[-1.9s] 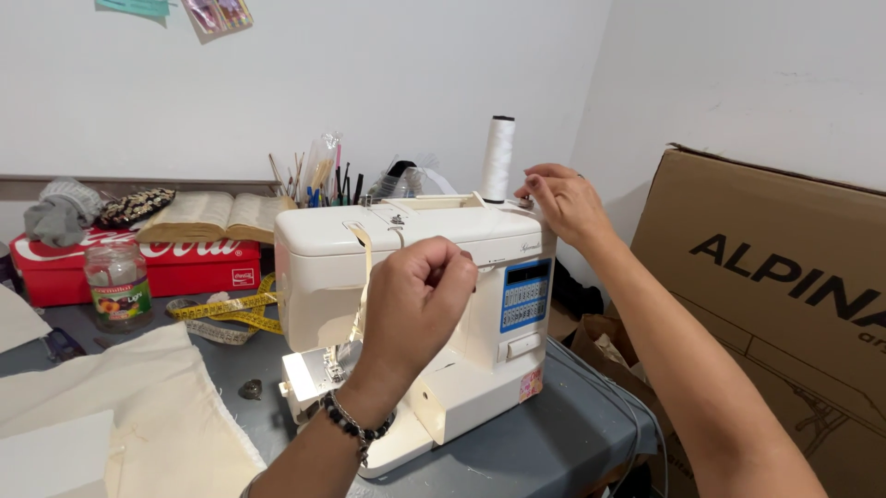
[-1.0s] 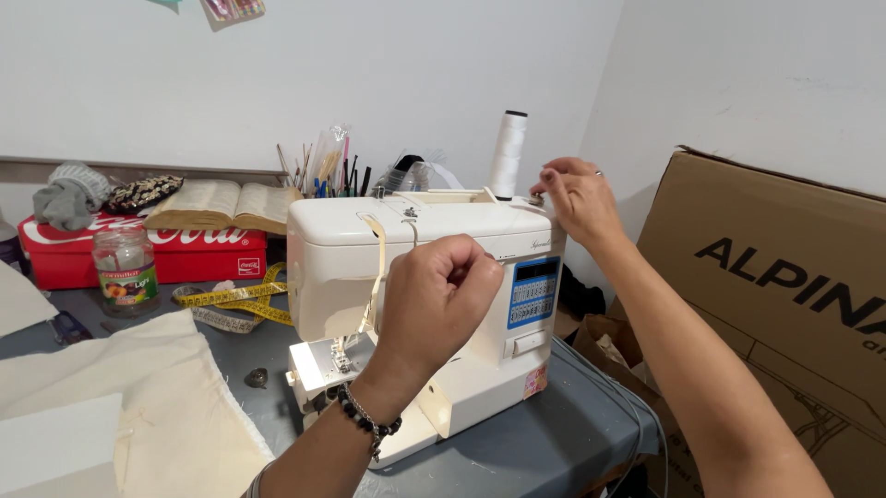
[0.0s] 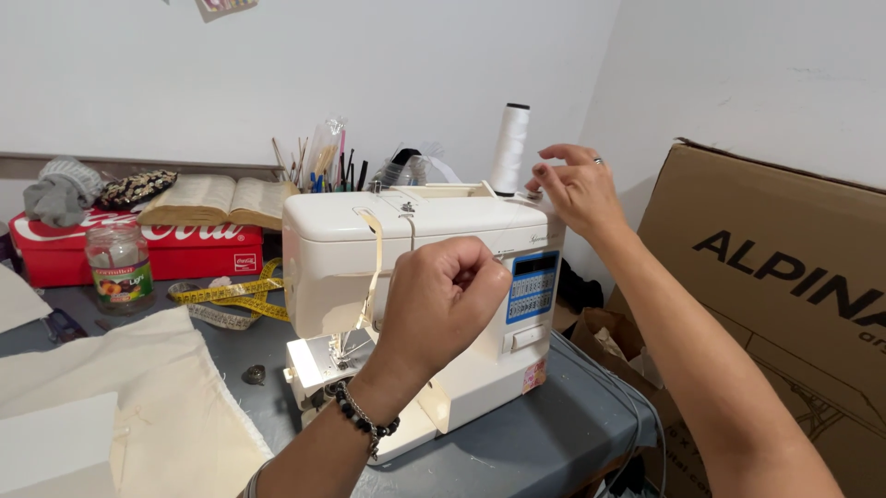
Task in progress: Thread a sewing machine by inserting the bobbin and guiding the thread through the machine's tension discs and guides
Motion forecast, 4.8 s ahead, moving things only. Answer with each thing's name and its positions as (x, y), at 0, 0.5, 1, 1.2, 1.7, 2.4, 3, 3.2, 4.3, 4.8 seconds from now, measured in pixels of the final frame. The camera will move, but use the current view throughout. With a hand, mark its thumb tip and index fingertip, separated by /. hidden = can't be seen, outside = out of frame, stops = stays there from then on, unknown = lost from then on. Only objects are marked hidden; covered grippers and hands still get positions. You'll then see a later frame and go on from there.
white thread strand: (505, 257) (507, 261) (515, 263) (513, 260) (517, 263) stops
left hand: (497, 271)/(492, 298) (497, 271)/(493, 299) (505, 276)/(502, 305) (504, 272)/(502, 301) (508, 276)/(506, 304) stops

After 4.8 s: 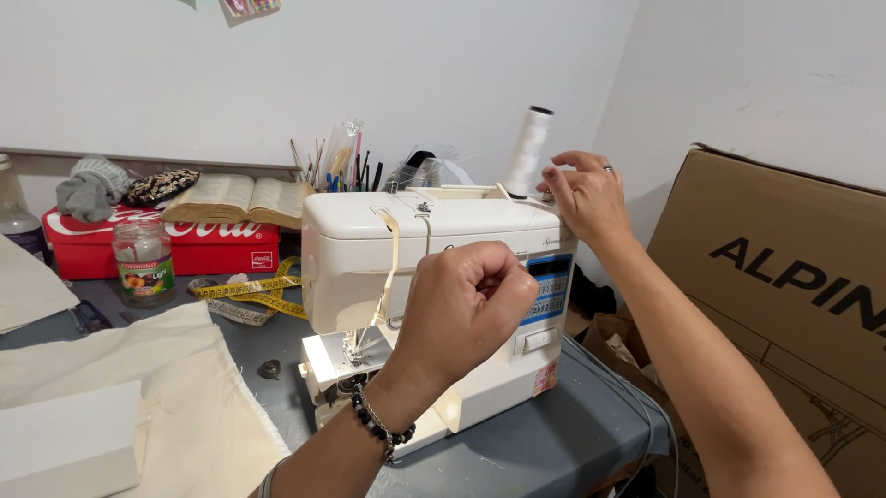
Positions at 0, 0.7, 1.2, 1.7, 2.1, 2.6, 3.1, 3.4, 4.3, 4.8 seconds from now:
white thread strand: (529, 263) (529, 261) (529, 259) (527, 260) (526, 259) (526, 260) (532, 264) (531, 263) (534, 259) (552, 258)
left hand: (520, 279)/(518, 307) (522, 275)/(521, 304) (520, 275)/(521, 304) (520, 272)/(520, 302) (517, 272)/(514, 302) (520, 271)/(518, 304) (526, 278)/(522, 306) (526, 275)/(520, 305) (530, 272)/(522, 306) (539, 262)/(545, 287)

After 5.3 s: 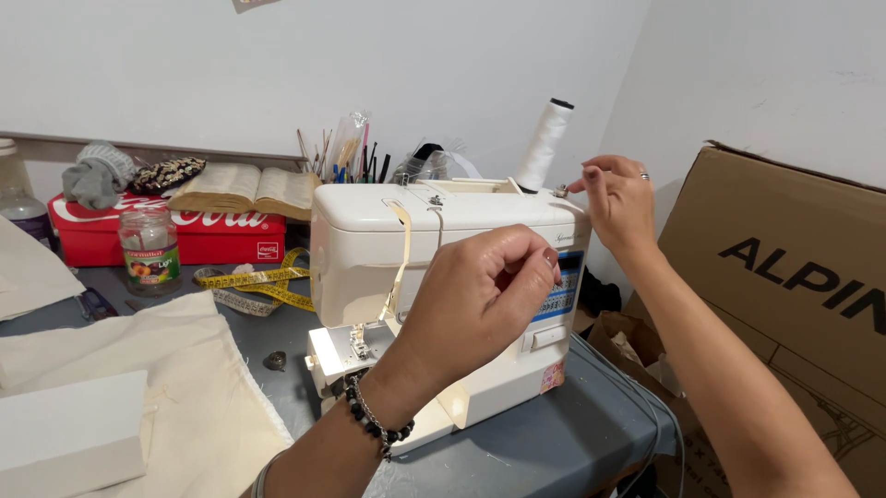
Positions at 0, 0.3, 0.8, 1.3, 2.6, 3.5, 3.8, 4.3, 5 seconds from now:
left hand: (547, 257)/(551, 288) (540, 266)/(541, 295) (539, 272)/(534, 303) (539, 271)/(532, 301) (537, 271)/(530, 302) (548, 290)/(541, 314) (547, 291)/(540, 315) (550, 279)/(542, 311) (539, 249)/(547, 279)

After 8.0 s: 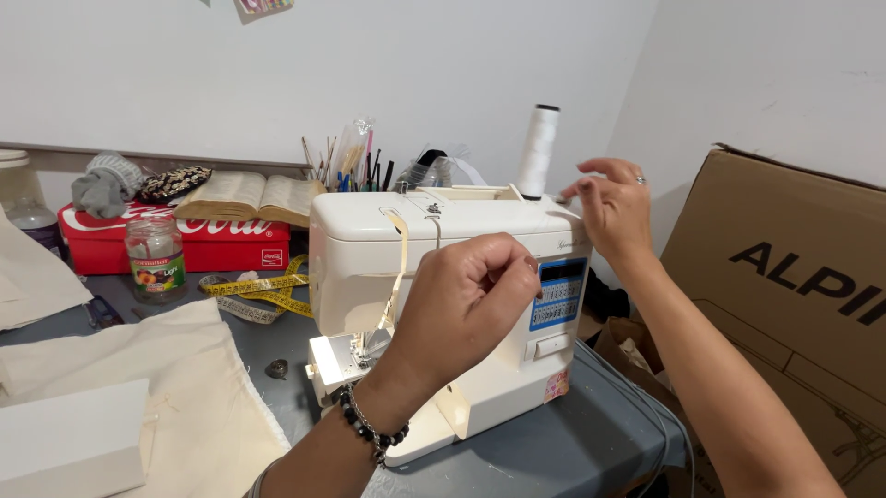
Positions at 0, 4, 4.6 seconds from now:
small metal bobbin: (562, 198) (469, 257) (554, 206)
white thread spool: (539, 152) (517, 157) (517, 157)
white thread strand: (537, 259) (437, 319) (510, 253)
left hand: (530, 264)/(530, 297) (429, 324)/(433, 349) (492, 261)/(500, 294)
right hand: (578, 175)/(564, 193) (733, 248)/(687, 216) (564, 181)/(547, 212)

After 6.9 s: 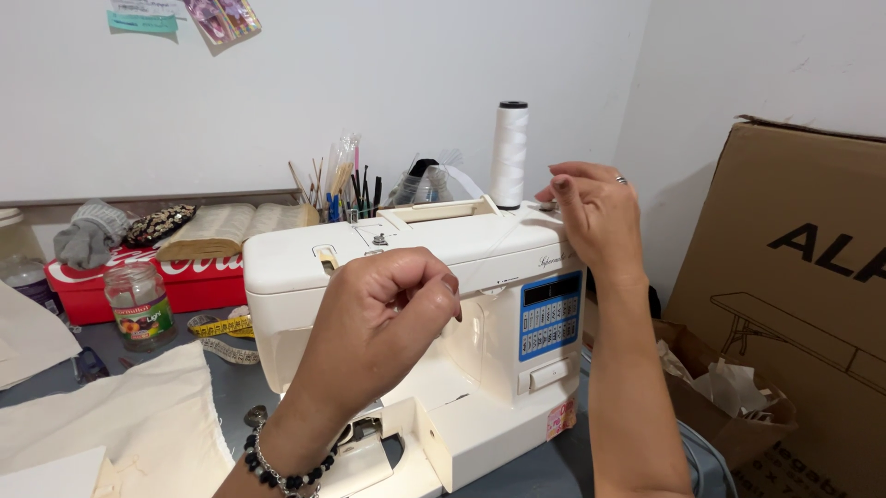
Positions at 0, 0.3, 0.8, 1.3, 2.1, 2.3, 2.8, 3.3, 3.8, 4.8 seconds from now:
white thread spool: (509, 155) (509, 155) (509, 155) (509, 155) (509, 155) (512, 154) (515, 153) (530, 154) (507, 154) (512, 154)
left hand: (446, 289)/(451, 319) (445, 295)/(450, 326) (453, 304)/(456, 336) (456, 304)/(455, 340) (446, 286)/(462, 319) (445, 286)/(458, 319) (452, 299)/(457, 331) (448, 298)/(457, 328) (444, 301)/(458, 330) (437, 299)/(451, 330)

